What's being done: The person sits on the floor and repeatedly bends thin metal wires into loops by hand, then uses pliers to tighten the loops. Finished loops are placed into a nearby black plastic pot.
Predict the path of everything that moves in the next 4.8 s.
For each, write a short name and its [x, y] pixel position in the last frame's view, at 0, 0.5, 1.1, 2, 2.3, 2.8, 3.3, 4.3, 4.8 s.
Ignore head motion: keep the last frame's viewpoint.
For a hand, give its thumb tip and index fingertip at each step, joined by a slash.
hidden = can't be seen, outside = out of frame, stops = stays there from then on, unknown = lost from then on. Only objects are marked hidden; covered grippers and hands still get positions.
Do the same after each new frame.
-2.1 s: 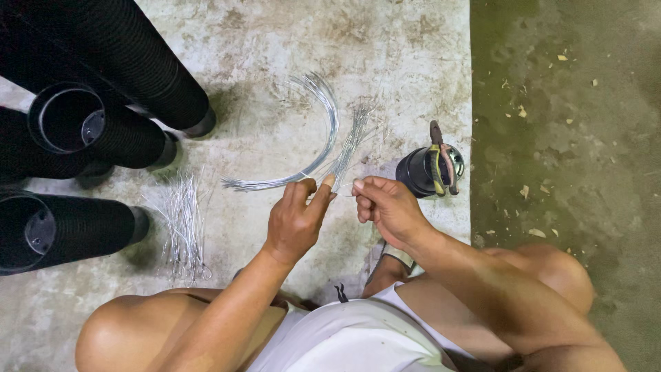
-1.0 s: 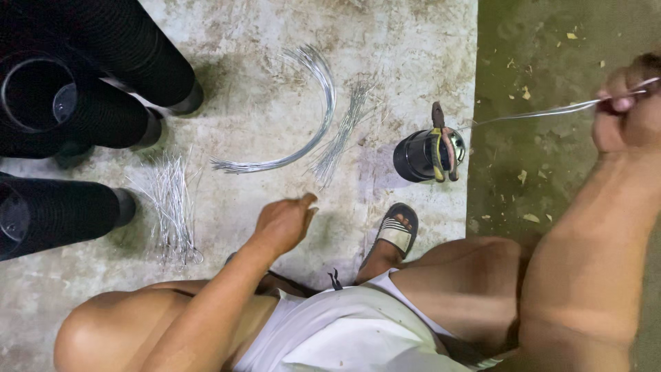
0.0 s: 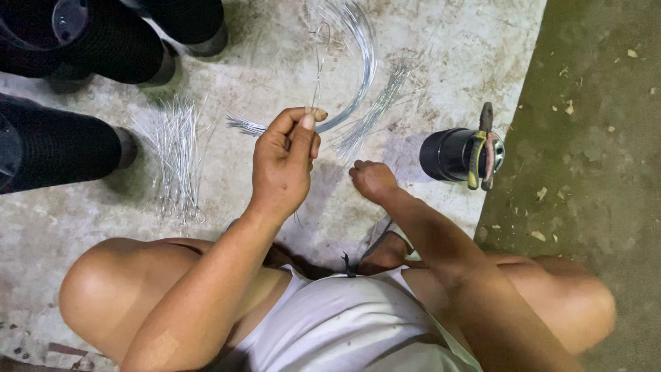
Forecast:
thin silver wire strands: [314, 109] [322, 105] [323, 106] [385, 151] [390, 148] [399, 148] [415, 136] stops
left hand: [311, 119]/[325, 119] [318, 122]/[328, 123] [318, 121]/[329, 119] [364, 160]/[364, 168] [368, 162]/[371, 176] [375, 173]/[389, 178] [374, 171]/[389, 176] [373, 170]/[390, 173] [363, 171]/[368, 185]
right hand: [355, 179]/[356, 178] [342, 184]/[346, 184] [318, 200]/[310, 197] [426, 135]/[417, 116] [424, 128]/[412, 119] [453, 100]/[450, 101] [501, 77]/[499, 80] [494, 79]/[501, 70] [497, 84]/[490, 75]

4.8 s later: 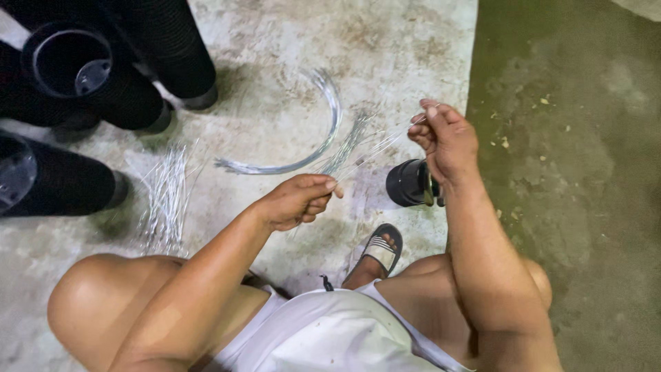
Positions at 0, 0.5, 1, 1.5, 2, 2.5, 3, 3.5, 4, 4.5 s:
thin silver wire strands: [370, 155] [367, 161] [350, 168] [348, 171] [351, 169] [354, 177] [349, 173] [346, 185] [359, 202] [348, 191]
left hand: [332, 184]/[338, 196] [333, 188]/[337, 203] [349, 174]/[347, 171] [340, 182]/[342, 181] [343, 179]/[345, 171] [348, 185]/[347, 179] [342, 176]/[344, 181] [342, 180]/[340, 175] [351, 206]/[353, 206] [344, 187]/[342, 183]
right hand: [431, 112]/[425, 106] [418, 133]/[413, 134] [356, 164]/[352, 167] [355, 170]/[354, 177] [372, 169]/[364, 169] [376, 170]/[371, 170] [361, 180]/[361, 179] [351, 197]/[352, 191] [364, 196]/[360, 197] [356, 203]/[356, 198]

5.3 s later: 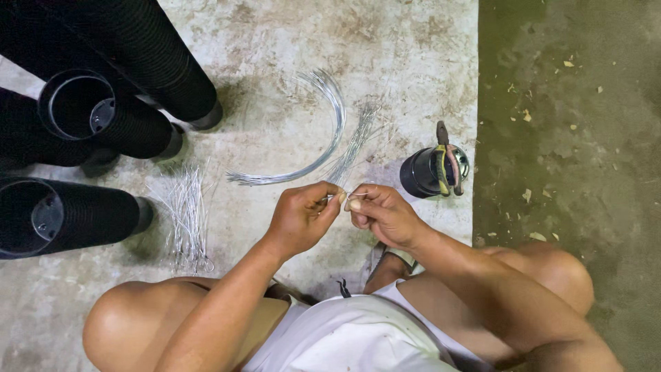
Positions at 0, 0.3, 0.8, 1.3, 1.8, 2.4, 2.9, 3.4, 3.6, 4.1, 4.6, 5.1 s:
thin silver wire strands: [346, 196] [344, 195] [360, 219] [347, 203] [348, 200] [351, 219] [344, 209] [350, 220] [350, 220] [348, 220] [349, 220] [345, 212]
left hand: [339, 201]/[339, 197] [339, 196]/[339, 191] [351, 223]/[353, 221] [340, 209]/[339, 206] [343, 206]/[340, 204] [344, 227]/[347, 223] [339, 215]/[336, 216] [345, 229]/[338, 227] [344, 229]/[336, 227] [343, 228]/[336, 227] [344, 225]/[337, 230] [344, 214]/[341, 224]
right hand: [356, 204]/[353, 209] [357, 205]/[356, 204] [367, 209]/[367, 208] [358, 213]/[358, 217] [354, 211]/[360, 210] [353, 215]/[353, 217] [352, 216]/[353, 204] [361, 227]/[360, 218] [358, 228]/[356, 218] [359, 227]/[355, 217] [358, 234]/[355, 224] [355, 218]/[355, 208]

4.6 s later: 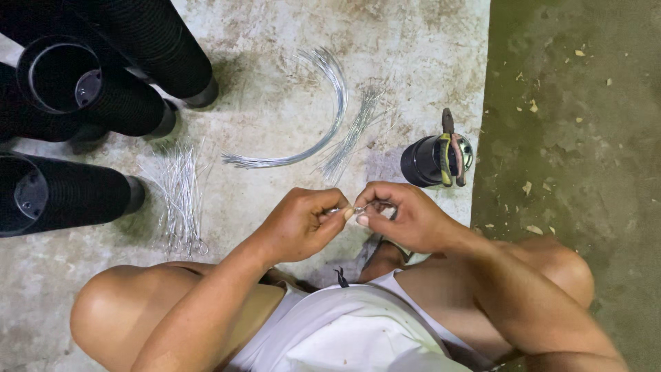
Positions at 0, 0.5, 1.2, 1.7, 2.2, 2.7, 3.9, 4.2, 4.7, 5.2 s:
thin silver wire strands: [353, 210] [350, 201] [357, 212] [347, 186] [348, 187] [354, 198] [350, 190] [336, 172] [336, 172] [342, 171]
left hand: [348, 215]/[340, 219] [348, 204]/[344, 213] [349, 224]/[344, 221] [339, 196]/[334, 195] [339, 196]/[337, 194] [345, 207]/[347, 203] [344, 195]/[344, 183] [345, 188]/[336, 173] [347, 196]/[355, 180] [349, 193]/[352, 190]
right hand: [362, 224]/[359, 214] [360, 208]/[361, 198] [361, 212]/[364, 216] [383, 176]/[371, 182] [389, 179]/[378, 168] [365, 205]/[367, 191] [373, 188]/[366, 191] [368, 183]/[361, 182] [358, 199]/[358, 202] [359, 197]/[353, 196]

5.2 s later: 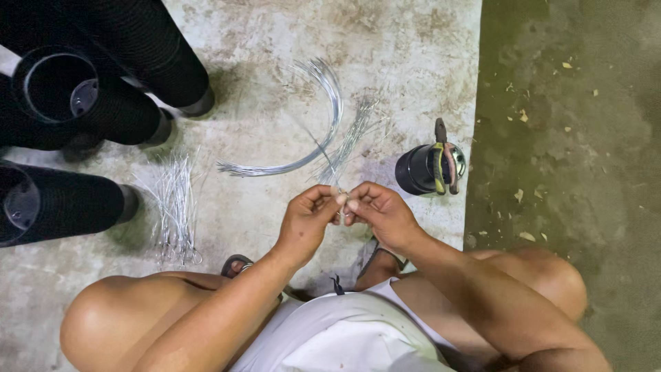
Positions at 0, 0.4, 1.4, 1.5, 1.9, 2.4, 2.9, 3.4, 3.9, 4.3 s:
thin silver wire strands: [335, 178] [328, 159] [301, 153] [305, 153] [312, 149] [310, 148] [312, 149] [314, 152] [315, 156] [300, 169]
pliers with yellow and pink handles: [443, 155] [444, 146] [359, 182] [352, 195] [341, 205] [339, 206] [338, 207] [338, 207] [337, 206] [335, 198]
left hand: [342, 199]/[345, 197] [324, 187]/[324, 184] [289, 188]/[294, 184] [289, 189]/[294, 185] [292, 191]/[295, 188] [291, 195]/[289, 190] [293, 189]/[297, 188] [296, 187]/[300, 190] [295, 187]/[300, 190] [296, 187]/[290, 177]
right hand: [352, 204]/[346, 203] [412, 165]/[440, 143] [357, 208]/[352, 200] [354, 222]/[342, 207] [347, 229]/[331, 208] [347, 228]/[350, 218] [345, 230]/[348, 222] [345, 230]/[348, 224] [340, 232]/[334, 218] [342, 223]/[345, 212]

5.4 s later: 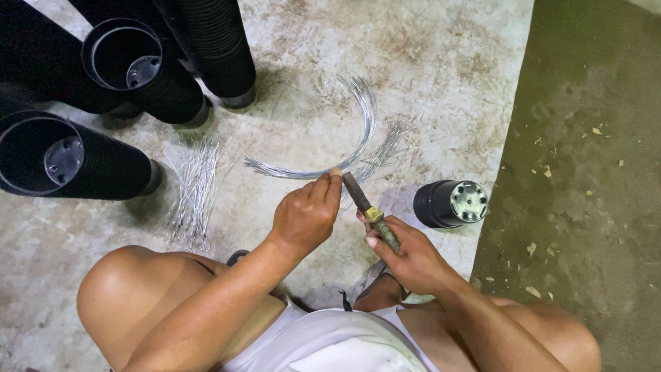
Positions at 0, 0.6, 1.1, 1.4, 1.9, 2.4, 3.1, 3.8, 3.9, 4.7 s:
thin silver wire strands: [345, 173] [352, 168] [365, 164] [370, 163] [381, 166] [396, 166] [422, 163] [424, 140] [424, 134] [416, 126]
left hand: [325, 196]/[332, 168] [325, 195]/[335, 168] [330, 194]/[335, 171] [336, 193]/[339, 180] [339, 192]/[342, 186] [341, 188]/[346, 193] [338, 186]/[346, 195] stops
right hand: [371, 242]/[363, 221] [375, 241]/[366, 220] [373, 242]/[364, 230] [374, 241]/[366, 219] [372, 244]/[360, 232] [373, 244]/[368, 234] [372, 244]/[365, 234] [368, 242]/[359, 231] [368, 243]/[359, 232] [369, 238]/[361, 220]

